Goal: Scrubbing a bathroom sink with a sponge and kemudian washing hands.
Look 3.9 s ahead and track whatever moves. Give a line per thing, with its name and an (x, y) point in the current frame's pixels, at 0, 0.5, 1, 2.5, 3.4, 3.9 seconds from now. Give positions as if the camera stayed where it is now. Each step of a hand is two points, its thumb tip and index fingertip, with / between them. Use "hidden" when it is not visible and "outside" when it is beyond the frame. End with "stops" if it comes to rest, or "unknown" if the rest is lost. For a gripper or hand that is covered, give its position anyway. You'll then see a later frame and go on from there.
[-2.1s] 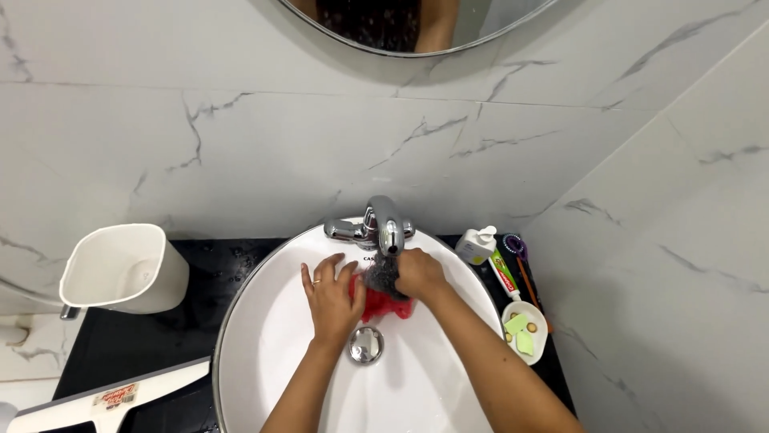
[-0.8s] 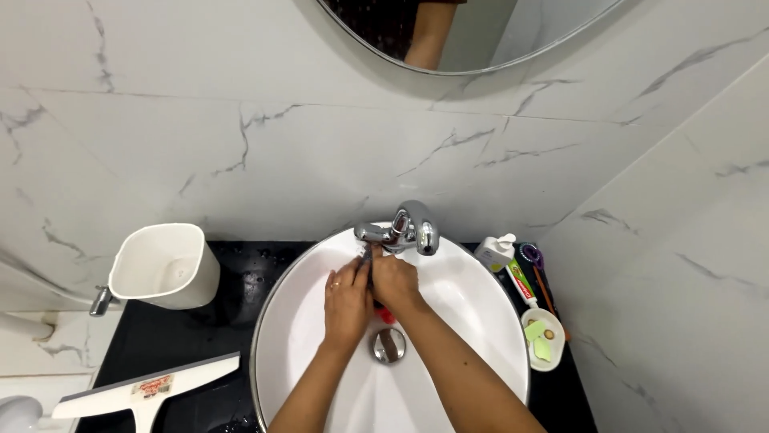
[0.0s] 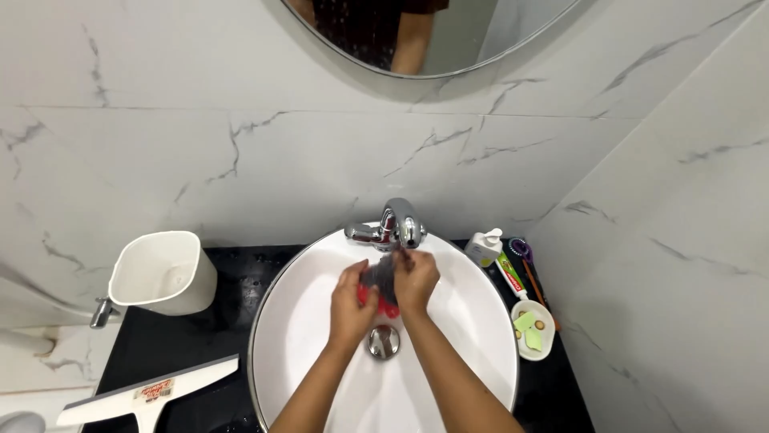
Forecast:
red and grey scrubber bundle: (381, 286) (363, 276) (374, 276) (441, 273) (409, 252) (400, 255)
left hand: (373, 288)/(369, 265) (361, 312)/(363, 301) (359, 305)/(361, 298) (420, 283)/(412, 265) (361, 239)/(359, 235) (361, 239)/(360, 238)
right hand: (396, 254)/(403, 250) (396, 247)/(397, 247) (402, 242)/(403, 226) (466, 227)/(467, 214) (384, 221)/(405, 220) (400, 213)/(406, 225)

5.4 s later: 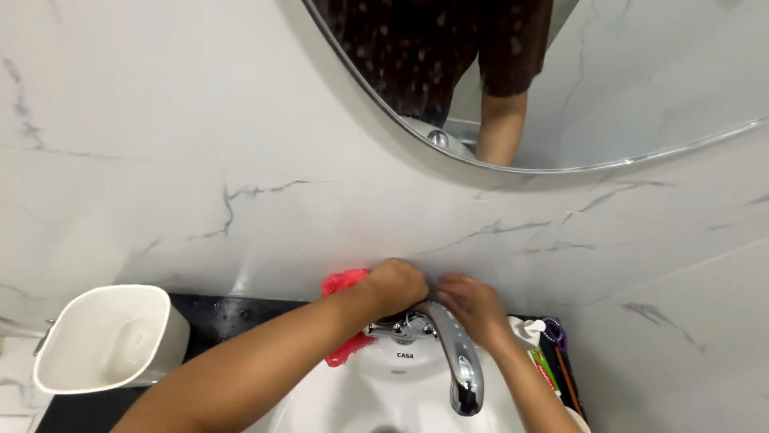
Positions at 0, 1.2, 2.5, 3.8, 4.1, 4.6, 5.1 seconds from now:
red and grey scrubber bundle: (347, 308) (335, 297) (319, 431) outside outside (139, 290) (143, 336)
left hand: (412, 294)/(408, 295) (397, 277)/(396, 277) outside outside outside (128, 310)/(101, 311) (405, 351)/(425, 353)
right hand: (442, 295)/(439, 284) (427, 269)/(426, 271) (434, 336)/(437, 320) (437, 370)/(423, 364) (426, 373)/(413, 368) (438, 373)/(432, 369) (446, 346)/(437, 339)

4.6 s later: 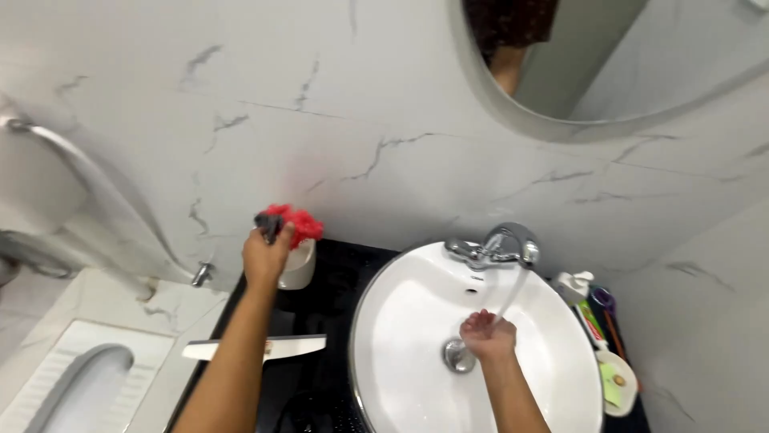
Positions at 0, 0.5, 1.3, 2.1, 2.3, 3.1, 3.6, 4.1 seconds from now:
red and grey scrubber bundle: (290, 225) (290, 257) stops
left hand: (294, 227)/(274, 230) (473, 282)/(488, 289) (474, 268)/(490, 265) (483, 275)/(499, 280) (487, 260)/(504, 259) (437, 283)/(452, 279) (436, 290)/(448, 285) (422, 301)/(440, 302)
right hand: (494, 323)/(489, 317) (502, 297)/(495, 291) (511, 277)/(498, 266) (508, 286)/(496, 278) (532, 282)/(515, 265) (480, 280)/(463, 272) (460, 283)/(448, 280) (497, 290)/(493, 295)

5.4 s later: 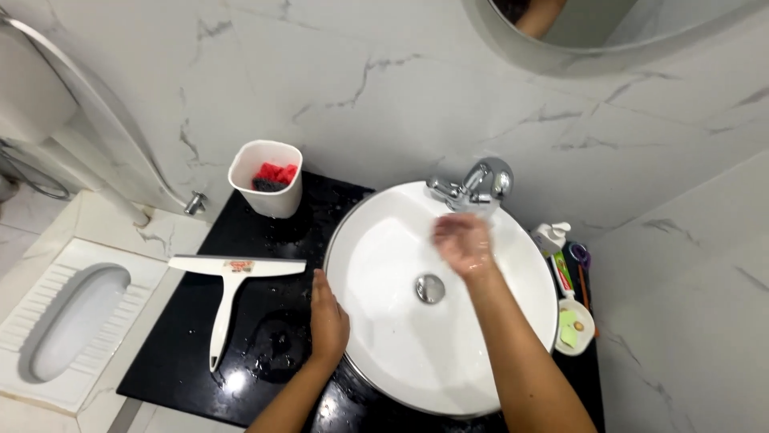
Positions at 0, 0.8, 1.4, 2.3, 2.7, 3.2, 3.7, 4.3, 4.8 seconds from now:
left hand: (333, 296)/(320, 270) (359, 352)/(346, 354) (384, 381)/(357, 384) (445, 373)/(436, 361) (456, 218)/(459, 243) (450, 220)/(457, 229) (435, 254)/(452, 262) (491, 215)/(507, 221) (466, 258)/(470, 267)
right hand: (457, 215)/(447, 220) (389, 295)/(379, 306) (411, 315)/(405, 333) (464, 317)/(463, 323) (470, 236)/(458, 230) (462, 226)/(451, 222) (462, 265)/(453, 258) (504, 229)/(497, 227) (476, 374)/(460, 366)

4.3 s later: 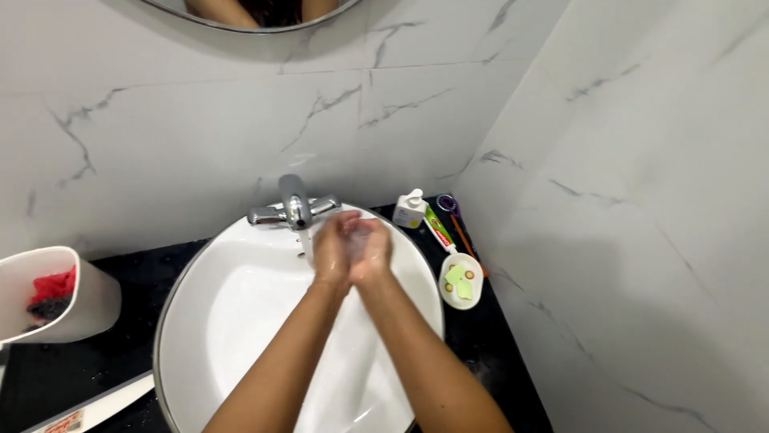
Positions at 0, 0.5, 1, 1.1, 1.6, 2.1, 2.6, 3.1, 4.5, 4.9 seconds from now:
left hand: (338, 217)/(358, 215) (344, 264)/(354, 270) (319, 262)/(340, 272) (322, 264)/(342, 273) (313, 263)/(334, 270) (281, 248)/(308, 249) (372, 219)/(386, 219) (292, 264)/(319, 262) (326, 300)/(334, 305) outside/(309, 430)
right hand: (365, 221)/(358, 222) (371, 400)/(358, 396) unknown

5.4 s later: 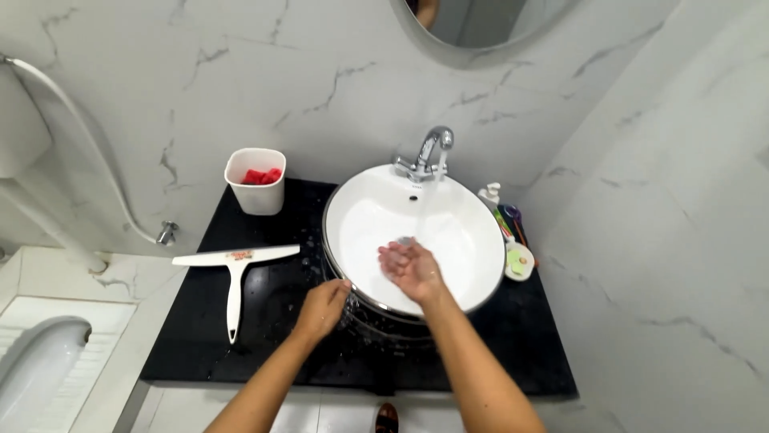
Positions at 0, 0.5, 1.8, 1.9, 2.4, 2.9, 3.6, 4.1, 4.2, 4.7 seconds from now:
left hand: (349, 282)/(347, 286) (400, 238)/(399, 249) (378, 181)/(390, 183) (363, 180)/(369, 185) (337, 201)/(350, 207) (348, 186)/(362, 191) (356, 181)/(370, 187) (382, 169)/(391, 180) (384, 170)/(394, 180) (338, 197)/(349, 199)
right hand: (410, 238)/(389, 247) (419, 199)/(413, 205) (400, 189)/(393, 187) (381, 188)/(373, 185) (418, 194)/(410, 193) (391, 182)/(380, 183) (389, 176)/(375, 177) (432, 205)/(427, 200) (410, 189)/(397, 184) (440, 204)/(437, 203)

